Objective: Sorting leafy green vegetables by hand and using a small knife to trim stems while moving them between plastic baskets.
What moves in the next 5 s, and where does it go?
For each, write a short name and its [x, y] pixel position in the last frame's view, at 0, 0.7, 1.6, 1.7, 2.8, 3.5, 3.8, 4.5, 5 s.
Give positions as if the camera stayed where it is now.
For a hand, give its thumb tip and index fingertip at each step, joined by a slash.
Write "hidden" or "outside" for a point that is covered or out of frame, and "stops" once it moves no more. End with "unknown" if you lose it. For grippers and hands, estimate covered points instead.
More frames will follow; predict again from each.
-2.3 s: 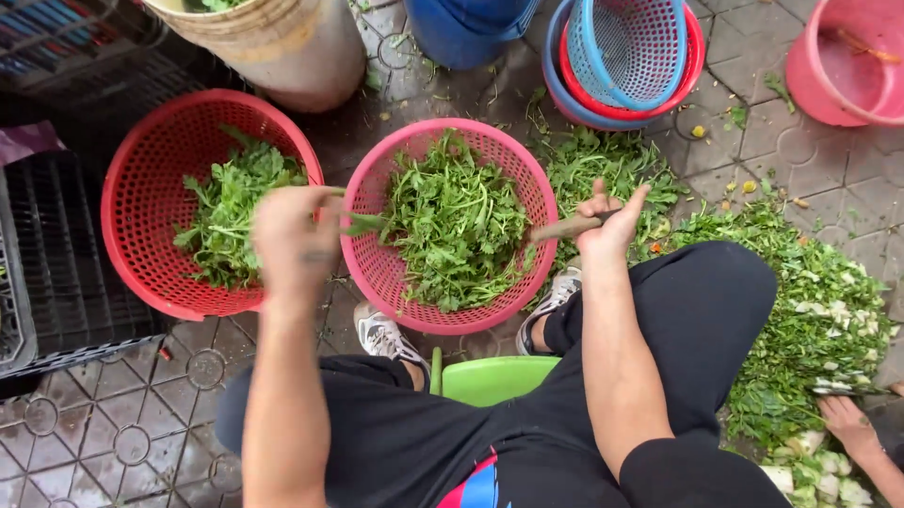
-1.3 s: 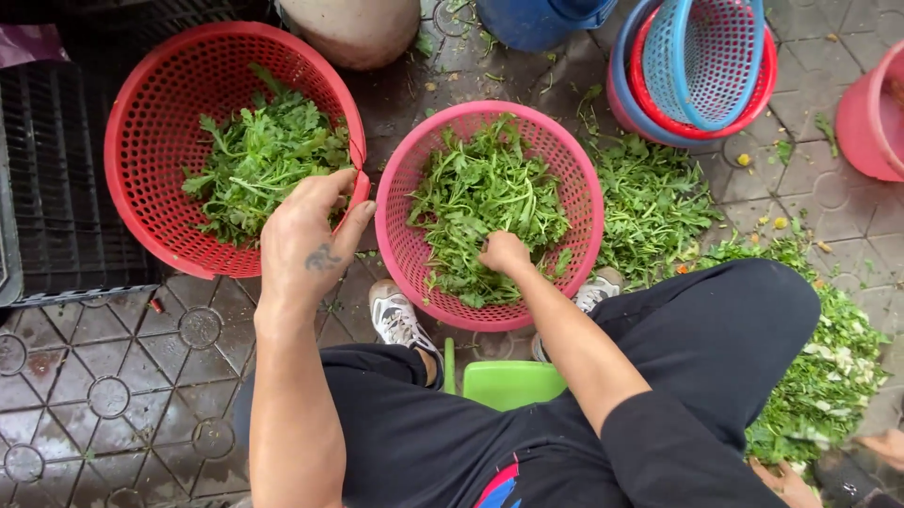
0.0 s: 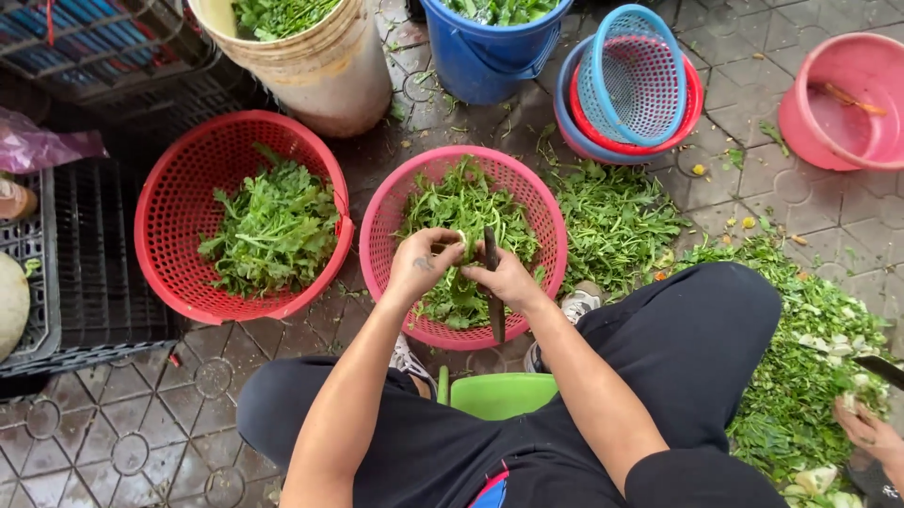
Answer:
small knife: [493, 282] [520, 307] [548, 280] [525, 296] hidden hidden [487, 285] [506, 298] [505, 293]
leafy green sprig: [465, 248] [470, 247] [467, 261] [475, 259] [391, 252] hidden hidden hidden hidden
leafy green sprig: hidden hidden hidden hidden hidden [445, 291] [453, 261] [455, 238] [481, 247]
left hand: [462, 246]/[459, 236] [460, 251]/[455, 235] [466, 247]/[461, 233] [473, 241]/[464, 230] [387, 230]/[387, 213] [172, 213]/[161, 205] [396, 221]/[393, 219] [440, 232]/[442, 230] [473, 246]/[473, 246]
right hand: [454, 268]/[470, 260] [517, 236]/[500, 250] [566, 216]/[562, 228] [487, 239]/[498, 229] [561, 209]/[585, 181] [444, 285]/[450, 285] [453, 261]/[460, 250] [485, 240]/[476, 224] [503, 222]/[495, 217]

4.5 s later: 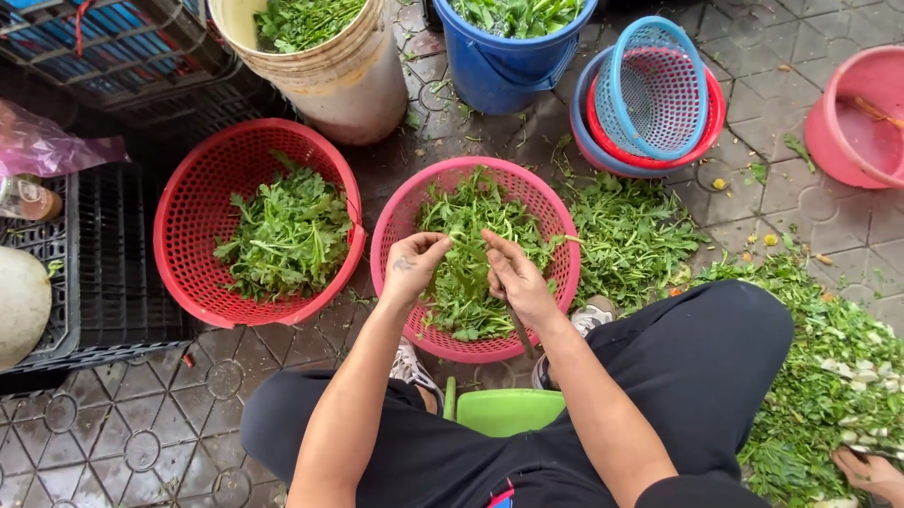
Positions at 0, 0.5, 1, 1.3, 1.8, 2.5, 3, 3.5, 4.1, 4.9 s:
small knife: [514, 313] [513, 309] [516, 305] [518, 302] [520, 299] [535, 296] [539, 311] [534, 304] [527, 293] [578, 259]
leafy green sprig: [465, 251] [490, 262] [225, 197] hidden hidden hidden hidden hidden hidden hidden
leafy green sprig: hidden hidden hidden [469, 278] [479, 253] [480, 263] hidden hidden hidden hidden
leafy green sprig: hidden hidden hidden hidden hidden hidden hidden [438, 280] [482, 255] [443, 278]
left hand: [450, 245]/[451, 242] [482, 261]/[482, 260] [265, 220]/[249, 204] [322, 220]/[309, 203] [467, 260]/[462, 271] [472, 270]/[468, 280] [319, 230]/[276, 202] [362, 253]/[348, 217] [472, 265]/[467, 266] [442, 253]/[441, 254]
right hand: [495, 254]/[486, 237] [513, 237]/[505, 231] [473, 267]/[476, 260] [474, 272]/[477, 268] [515, 234]/[501, 236] [585, 219]/[557, 221] [485, 294]/[486, 300] [463, 280]/[463, 272] [501, 238]/[491, 242] [653, 221]/[613, 232]

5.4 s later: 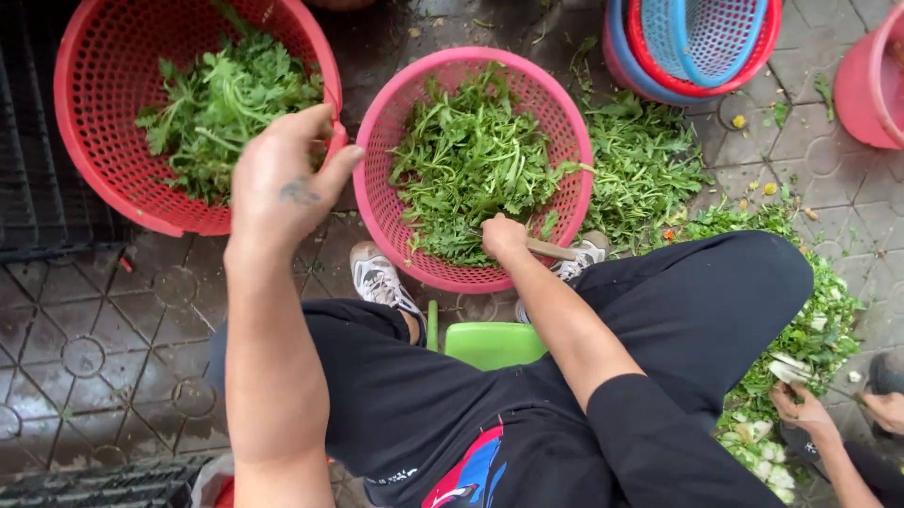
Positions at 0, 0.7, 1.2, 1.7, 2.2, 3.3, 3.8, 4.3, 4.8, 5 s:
small knife: [537, 246] [549, 225] [527, 259] hidden hidden [564, 237] [559, 225] [554, 213] [549, 199] [556, 207]
leafy green sprig: hidden [503, 203] [512, 194] [264, 72] hidden hidden hidden hidden hidden hidden
leafy green sprig: hidden hidden hidden hidden [468, 231] [516, 209] hidden hidden hidden hidden
leafy green sprig: hidden hidden hidden hidden hidden hidden hidden [492, 231] [505, 206] [510, 187]
left hand: [358, 156]/[332, 115] [480, 209]/[471, 200] [486, 197]/[476, 212] [299, 103]/[204, 44] [408, 176]/[411, 151] [489, 213]/[487, 226] [339, 155]/[304, 103] [383, 176]/[371, 127] [495, 216]/[490, 199] [493, 194]/[487, 195]
right hand: [482, 245]/[486, 235] [507, 194]/[509, 189] [531, 176]/[523, 169] [504, 218]/[500, 216] [486, 237]/[488, 228] [640, 163]/[599, 162] [520, 224]/[513, 201] [501, 237]/[501, 230] [524, 204]/[516, 193] [546, 178]/[532, 168]

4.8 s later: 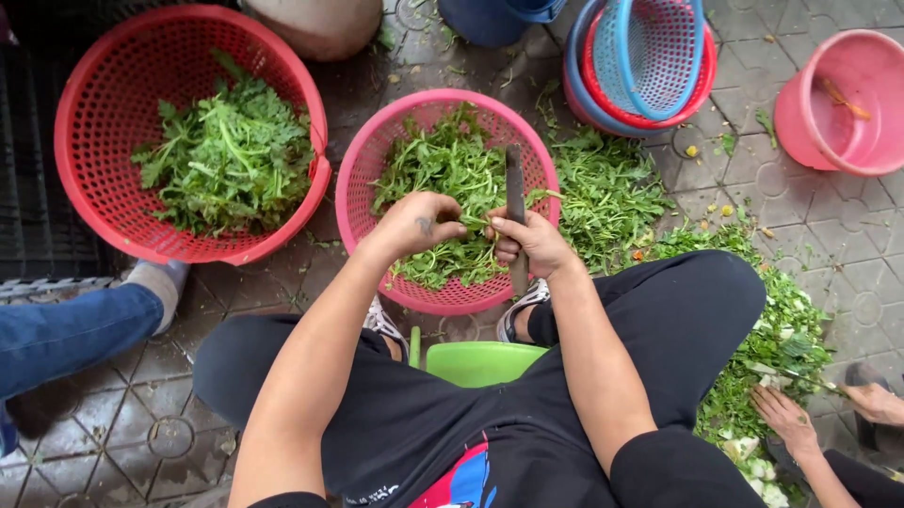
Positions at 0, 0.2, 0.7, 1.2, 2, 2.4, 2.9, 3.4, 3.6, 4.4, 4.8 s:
small knife: [516, 219] [523, 226] [506, 258] [523, 224] [493, 237] [522, 251] [528, 250] [497, 209] [501, 206] [534, 248] [514, 247]
leafy green sprig: [476, 226] [479, 209] [477, 203] [479, 203] hidden hidden hidden hidden hidden hidden hidden
leafy green sprig: hidden hidden hidden hidden hidden hidden hidden [454, 218] [458, 214] [397, 176] hidden
left hand: [466, 235]/[461, 220] [464, 214]/[459, 216] [469, 212]/[467, 216] [477, 196]/[478, 199] [235, 142]/[172, 108] [337, 191]/[316, 140] [363, 211]/[356, 164] [398, 203]/[395, 166] [452, 220]/[448, 199] [375, 170]/[361, 165] [290, 146]/[265, 117]
right hand: [493, 224]/[486, 214] [512, 200]/[499, 191] [498, 199]/[487, 195] [490, 211]/[498, 201] [498, 245]/[486, 247] [500, 251]/[499, 254] [505, 246]/[506, 254] [476, 220]/[473, 207] [469, 215]/[468, 204] [580, 183]/[537, 190] [456, 271]/[440, 258]

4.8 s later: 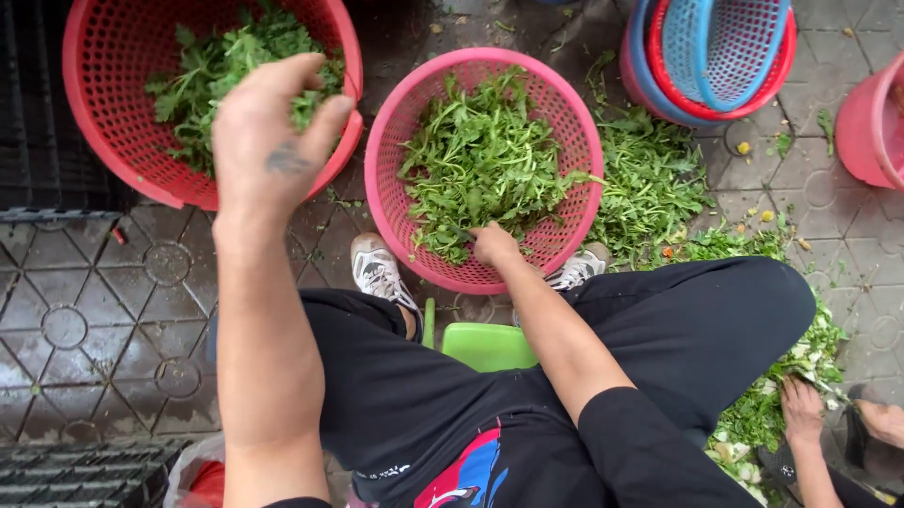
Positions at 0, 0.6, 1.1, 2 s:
small knife: [561, 234] [529, 229] [538, 262] [544, 239]
leafy green sprig: hidden [504, 228] [515, 184] hidden
left hand: [345, 98]/[321, 59] [512, 224]/[523, 211] [509, 193]/[500, 195] [340, 119]/[306, 75]
right hand: [485, 246]/[468, 230] [515, 189]/[501, 211] [529, 198]/[525, 173] [514, 237]/[508, 231]

